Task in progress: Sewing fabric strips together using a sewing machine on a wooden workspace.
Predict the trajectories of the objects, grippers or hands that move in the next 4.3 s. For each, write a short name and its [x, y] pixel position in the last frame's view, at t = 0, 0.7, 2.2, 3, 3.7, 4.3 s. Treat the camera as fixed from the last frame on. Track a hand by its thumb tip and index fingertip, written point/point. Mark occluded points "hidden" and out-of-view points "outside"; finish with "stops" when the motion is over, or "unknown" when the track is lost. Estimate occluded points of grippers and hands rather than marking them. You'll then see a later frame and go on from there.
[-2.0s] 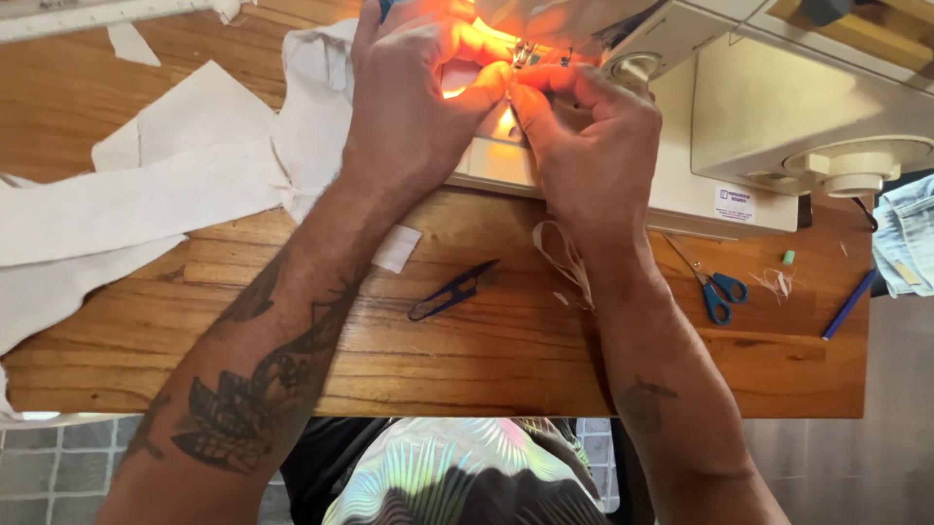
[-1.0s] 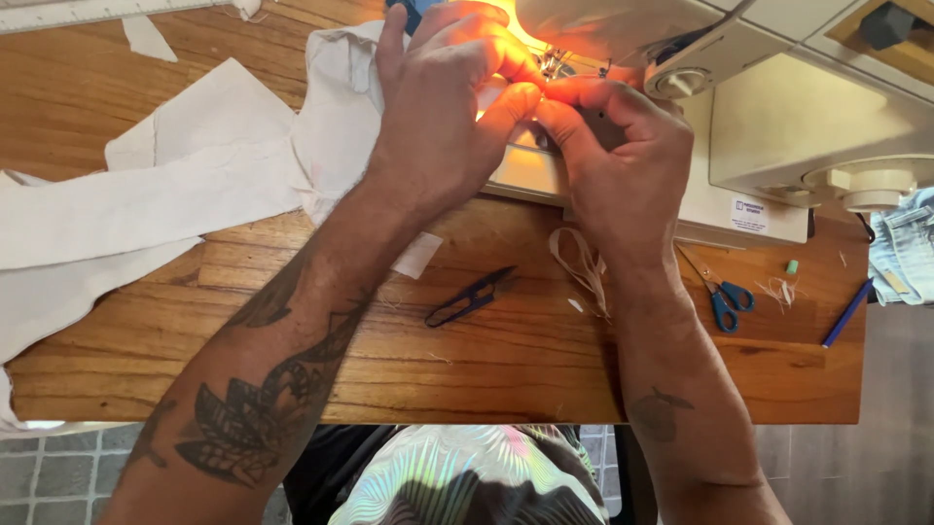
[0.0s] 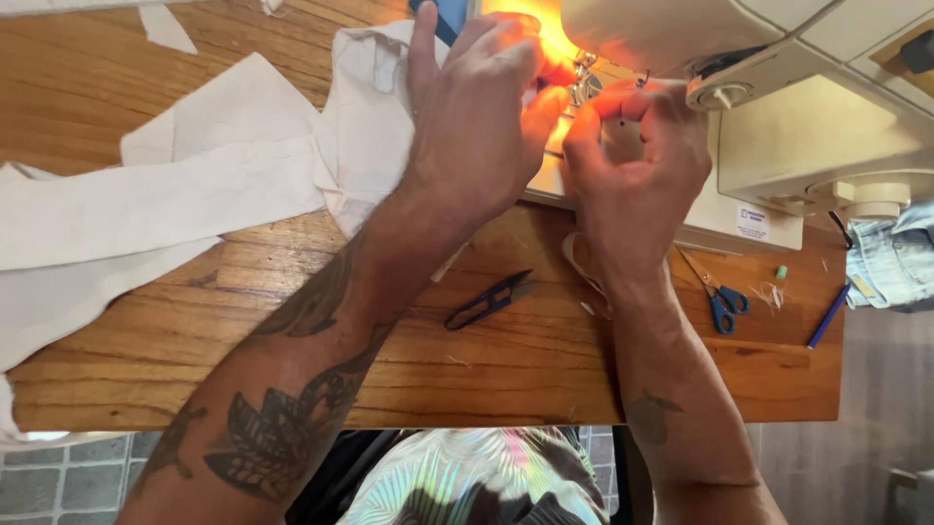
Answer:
left hand: [552, 105]/[552, 92] outside [565, 98]/[544, 94] [547, 89]/[536, 90] stops
right hand: [593, 116]/[601, 120] [597, 137]/[600, 133] [599, 117]/[599, 120] [586, 120]/[602, 111] [585, 124]/[598, 112] [590, 113]/[602, 109]

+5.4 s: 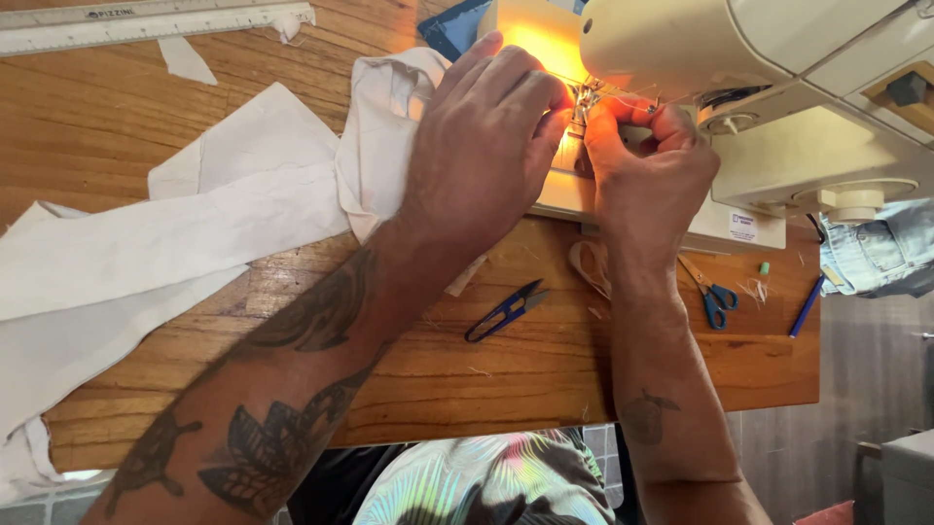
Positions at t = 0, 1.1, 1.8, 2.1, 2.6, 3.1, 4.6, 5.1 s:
left hand: [562, 111]/[554, 111] [557, 97]/[517, 114] [563, 98]/[524, 105] [564, 83]/[530, 103] [538, 109]/[537, 108] [477, 41]/[488, 19] [532, 74]/[524, 78] [510, 34]/[496, 62]
right hand: [598, 119]/[595, 116] [596, 110]/[589, 107] [613, 170]/[629, 87] [611, 132]/[595, 102] [625, 120]/[606, 112] [639, 128]/[632, 120] [606, 105]/[608, 114] [626, 113]/[602, 99]

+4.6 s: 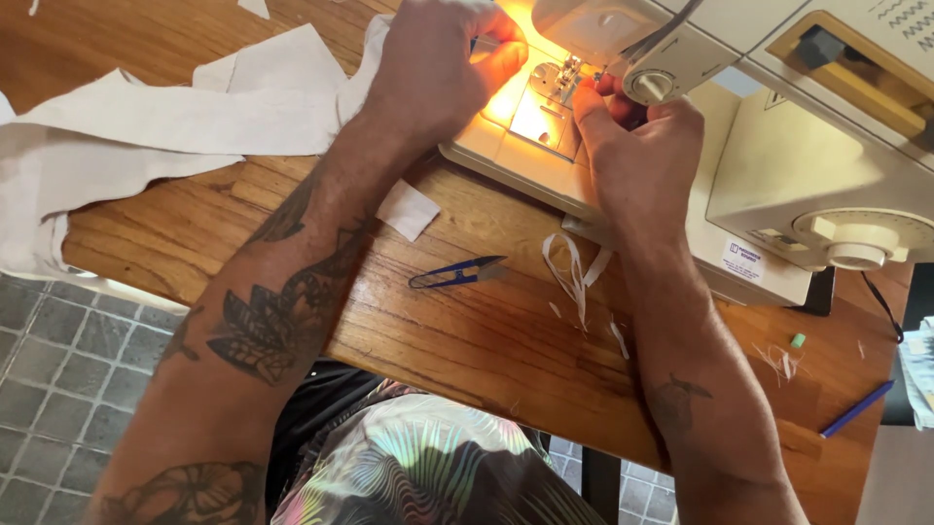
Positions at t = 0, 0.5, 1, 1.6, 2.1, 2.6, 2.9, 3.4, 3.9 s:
left hand: [516, 50]/[514, 55] [506, 13]/[486, 35] [480, 31]/[477, 39] [481, 42]/[472, 5] [435, 18]/[392, 68] [524, 148]/[527, 105] [540, 126]/[553, 50] [497, 74]/[478, 82] [504, 64]/[506, 4]
right hand: [582, 89]/[585, 100] [606, 103]/[587, 88] [608, 104]/[593, 92] [602, 105]/[580, 117] [600, 105]/[595, 146] [602, 104]/[584, 132] [600, 104]/[624, 155] [605, 102]/[592, 141] [604, 105]/[592, 136]

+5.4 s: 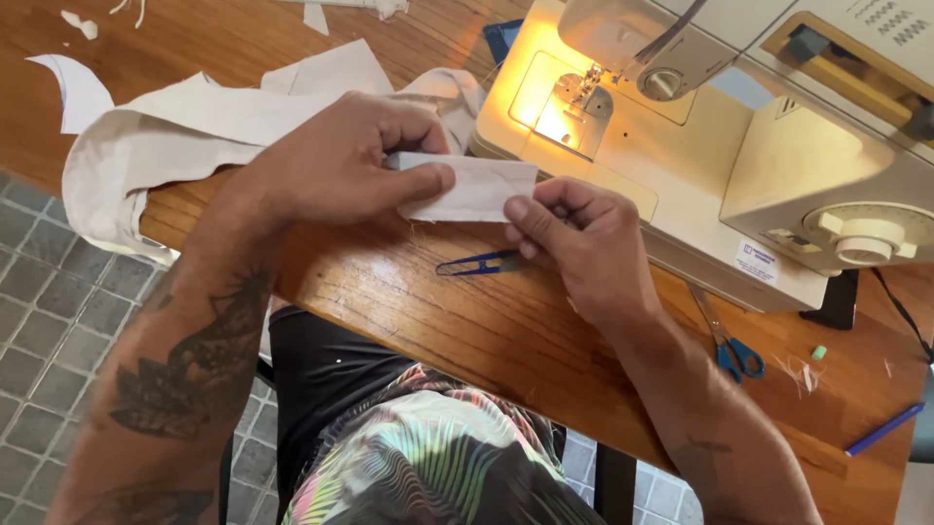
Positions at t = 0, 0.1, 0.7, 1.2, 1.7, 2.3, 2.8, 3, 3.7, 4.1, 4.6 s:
long white fabric strip: [452, 182] [463, 185] [466, 205] [458, 214] [440, 218] [454, 213] [443, 180] [486, 138] [547, 62] [457, 35] [409, 79]
left hand: [445, 177]/[431, 183] [444, 189]/[449, 190] [484, 183]/[483, 208] [478, 189]/[482, 202] [466, 199]/[475, 202] [487, 180]/[476, 199] [474, 149]/[468, 166] [526, 127]/[518, 132] [537, 100]/[515, 80] [543, 163]/[540, 110] [573, 90]/[534, 89]
right hand: [511, 203]/[524, 217] [513, 201]/[523, 218] [513, 220]/[529, 188] [497, 223]/[509, 221] [489, 219]/[498, 226] [508, 221]/[521, 244] [533, 231]/[546, 251] [529, 218]/[545, 165] [541, 186]/[573, 128] [543, 185]/[578, 138] [584, 146]/[585, 154]

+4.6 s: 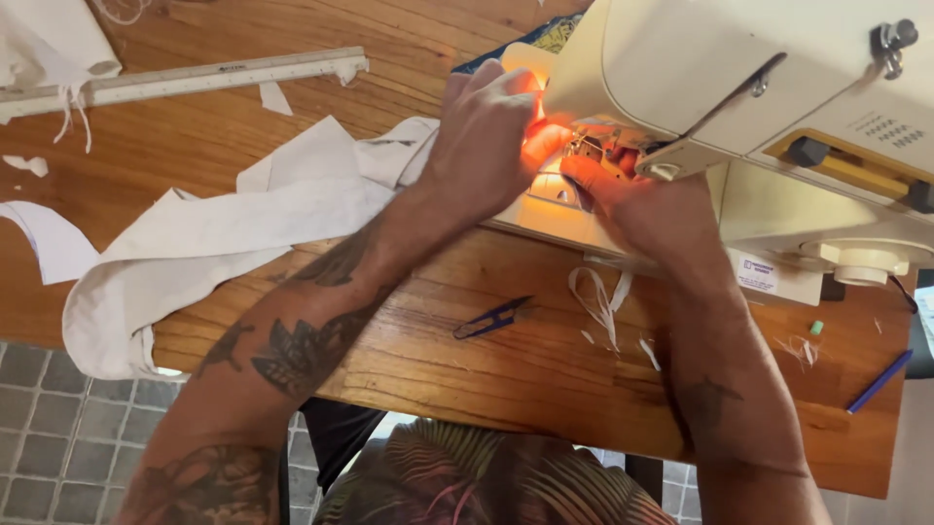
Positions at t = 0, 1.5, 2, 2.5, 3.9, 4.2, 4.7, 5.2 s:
long white fabric strip: [401, 157] [399, 155] [437, 145] [430, 147] [428, 142] [429, 143] [432, 139] [436, 147]
left hand: [568, 131]/[527, 135] [541, 149]/[536, 113] [559, 250]/[561, 177] [546, 251]/[553, 173] [545, 246]/[550, 172] [543, 243]/[551, 170] [546, 244]/[553, 173] [539, 252]/[557, 177]
right hand: [582, 174]/[584, 181] [581, 171]/[600, 195] [612, 162]/[647, 137] [604, 150]/[637, 133] [588, 194]/[612, 201] [588, 195]/[611, 206] [620, 164]/[660, 194] [612, 202]/[622, 191]

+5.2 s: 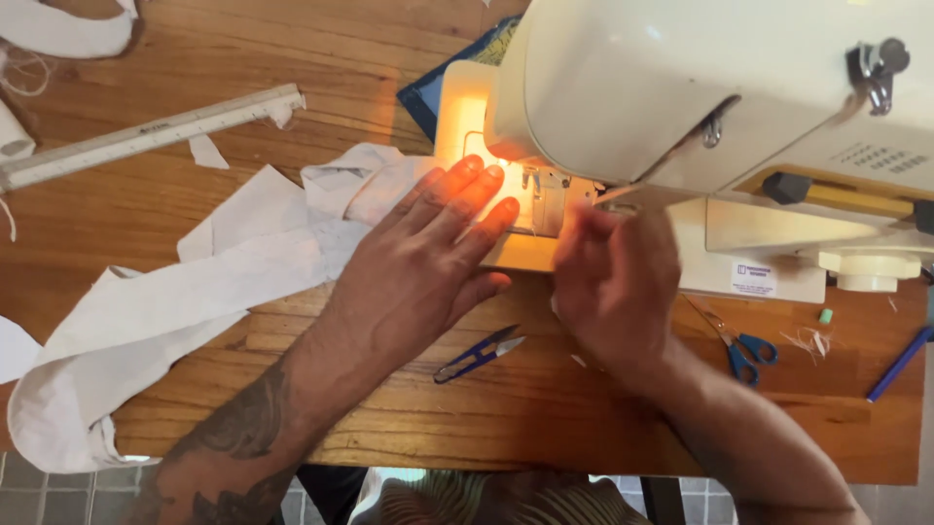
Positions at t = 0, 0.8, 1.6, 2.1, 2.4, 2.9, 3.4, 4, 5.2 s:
left hand: [506, 286]/[512, 208] [500, 293]/[506, 198] [498, 305]/[510, 195] [504, 302]/[505, 191] [518, 303]/[506, 201] [500, 289]/[510, 200] [487, 289]/[510, 198] [510, 321]/[516, 190] [499, 321]/[518, 201]
right hand: [576, 228]/[586, 214] [483, 276]/[528, 226] [471, 274]/[531, 221] [467, 271]/[530, 219] [474, 274]/[532, 212] [478, 270]/[532, 198] [484, 260]/[532, 200] [587, 211]/[666, 256] [621, 203]/[602, 176]

